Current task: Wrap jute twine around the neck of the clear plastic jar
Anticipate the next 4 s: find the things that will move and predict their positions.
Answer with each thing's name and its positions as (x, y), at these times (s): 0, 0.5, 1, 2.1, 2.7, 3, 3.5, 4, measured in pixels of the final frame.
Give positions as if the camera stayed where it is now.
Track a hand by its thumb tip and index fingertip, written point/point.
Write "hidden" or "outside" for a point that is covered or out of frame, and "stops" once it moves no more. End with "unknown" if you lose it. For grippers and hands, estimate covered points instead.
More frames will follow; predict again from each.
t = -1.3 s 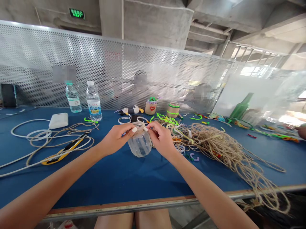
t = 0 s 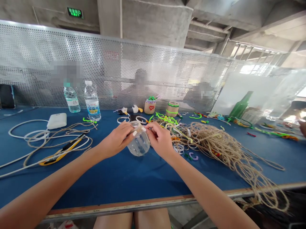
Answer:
left hand: (134, 134)/(133, 137) (131, 130)/(135, 133) (134, 133)/(138, 130) (132, 130)/(141, 129) (134, 130)/(138, 130) (135, 131)/(140, 130) (136, 133)/(135, 133) (133, 133)/(136, 134)
right hand: (146, 130)/(145, 132) (147, 130)/(152, 137) (145, 131)/(141, 128) (145, 129)/(142, 129) (151, 133)/(153, 135) (154, 129)/(156, 133) (150, 127)/(152, 132) (147, 128)/(149, 132)

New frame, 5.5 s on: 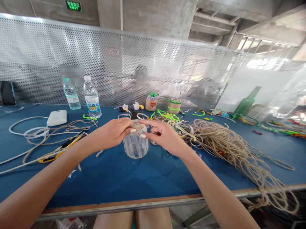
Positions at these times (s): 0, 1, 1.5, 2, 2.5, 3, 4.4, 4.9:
left hand: (131, 128)/(133, 131) (132, 130)/(129, 128) (133, 129)/(131, 127) (133, 126)/(137, 127) (132, 128)/(136, 126) (131, 127)/(135, 126) (136, 132)/(134, 131) (131, 127)/(135, 130)
right hand: (142, 135)/(136, 122) (139, 136)/(135, 123) (141, 134)/(136, 126) (144, 127)/(140, 129) (144, 127)/(138, 126) (144, 127)/(138, 125) (146, 126)/(148, 129) (145, 127)/(147, 131)

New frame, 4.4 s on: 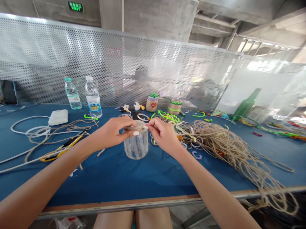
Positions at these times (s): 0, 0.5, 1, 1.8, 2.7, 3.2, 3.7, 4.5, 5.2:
clear plastic jar: (136, 142) (135, 142) (135, 142) (132, 142) (129, 141) (127, 139) (131, 146) (127, 146) (126, 146)
jute twine strand: (142, 128) (139, 128) (139, 128) (137, 130) (137, 129) (135, 128) (138, 132) (135, 132) (134, 135)
left hand: (138, 132)/(136, 131) (132, 127)/(136, 130) (132, 125)/(136, 129) (131, 126)/(131, 131) (133, 129)/(133, 131) (128, 122)/(127, 127) (136, 129)/(128, 129) (134, 129)/(137, 125) (132, 130)/(131, 133)
right hand: (147, 126)/(149, 130) (147, 128)/(148, 131) (146, 128)/(148, 131) (144, 131)/(147, 135) (141, 131)/(145, 137) (144, 130)/(144, 135) (139, 132)/(148, 139) (139, 133)/(144, 141) (135, 140)/(144, 148)

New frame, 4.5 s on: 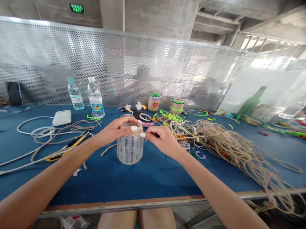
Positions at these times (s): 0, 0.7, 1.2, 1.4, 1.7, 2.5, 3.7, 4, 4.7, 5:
jute twine strand: (138, 132) (137, 135) (137, 137) (138, 136) (139, 134) (135, 131) (132, 133) (128, 137) (130, 138) (132, 138)
left hand: (137, 129)/(140, 125) (135, 130)/(134, 133) (137, 134)/(125, 138) unknown
right hand: (142, 133)/(147, 141) (138, 140)/(147, 148) (139, 141)/(146, 149) (139, 141)/(146, 149) (141, 138)/(146, 147) (140, 130)/(136, 128) (136, 134)/(130, 130) (132, 138)/(126, 138) (135, 137)/(130, 140) (141, 138)/(135, 127)

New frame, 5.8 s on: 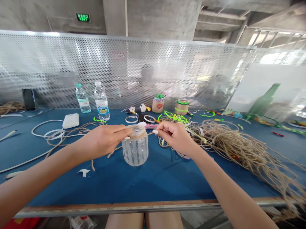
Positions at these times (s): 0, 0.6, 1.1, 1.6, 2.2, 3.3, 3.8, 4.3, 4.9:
clear plastic jar: (135, 148) (135, 148) (135, 149) (135, 148) (134, 147) (143, 144) (148, 149) (147, 151) (147, 152)
jute twine strand: (145, 135) (145, 135) (142, 136) (142, 138) (139, 139) (142, 133) (145, 137) (149, 138) (149, 140)
left hand: (124, 135)/(132, 135) (125, 138)/(131, 132) (134, 141)/(132, 139) (128, 141)/(136, 137) (125, 137)/(132, 139) (137, 136)/(138, 139) (141, 138)/(141, 141) (145, 139)/(141, 145) (146, 141)/(139, 148)
right hand: (157, 131)/(161, 137) (156, 132)/(160, 137) (152, 133)/(154, 138) (148, 136)/(151, 141) (145, 138)/(146, 142) (145, 138)/(153, 142) (152, 136)/(160, 140) (155, 139)/(163, 143) (154, 140)/(164, 142)

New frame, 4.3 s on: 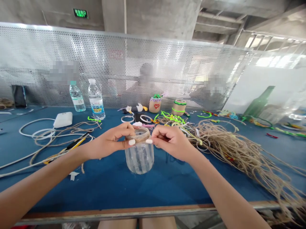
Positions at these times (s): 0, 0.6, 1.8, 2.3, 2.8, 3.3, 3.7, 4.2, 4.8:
clear plastic jar: (139, 153) (138, 155) (132, 157) (130, 156) (128, 154) (129, 173) (129, 174) (136, 164) (133, 166)
jute twine strand: (142, 139) (141, 142) (143, 142) (139, 142) (138, 139) (136, 145) (138, 145) (141, 141) (139, 146)
left hand: (137, 140)/(133, 147) (137, 143)/(130, 150) (140, 141)/(133, 148) (133, 137)/(125, 148) (134, 137)/(130, 145) (131, 137)/(128, 152) (136, 140)/(127, 154) (139, 134)/(132, 147) (133, 139)/(127, 156)
right hand: (148, 140)/(156, 145) (147, 142)/(158, 144) (142, 145)/(152, 150) (144, 144)/(152, 149) (142, 143)/(149, 150) (138, 146)/(149, 152) (136, 148)/(148, 153) (135, 148)/(159, 148) (141, 151)/(157, 156)

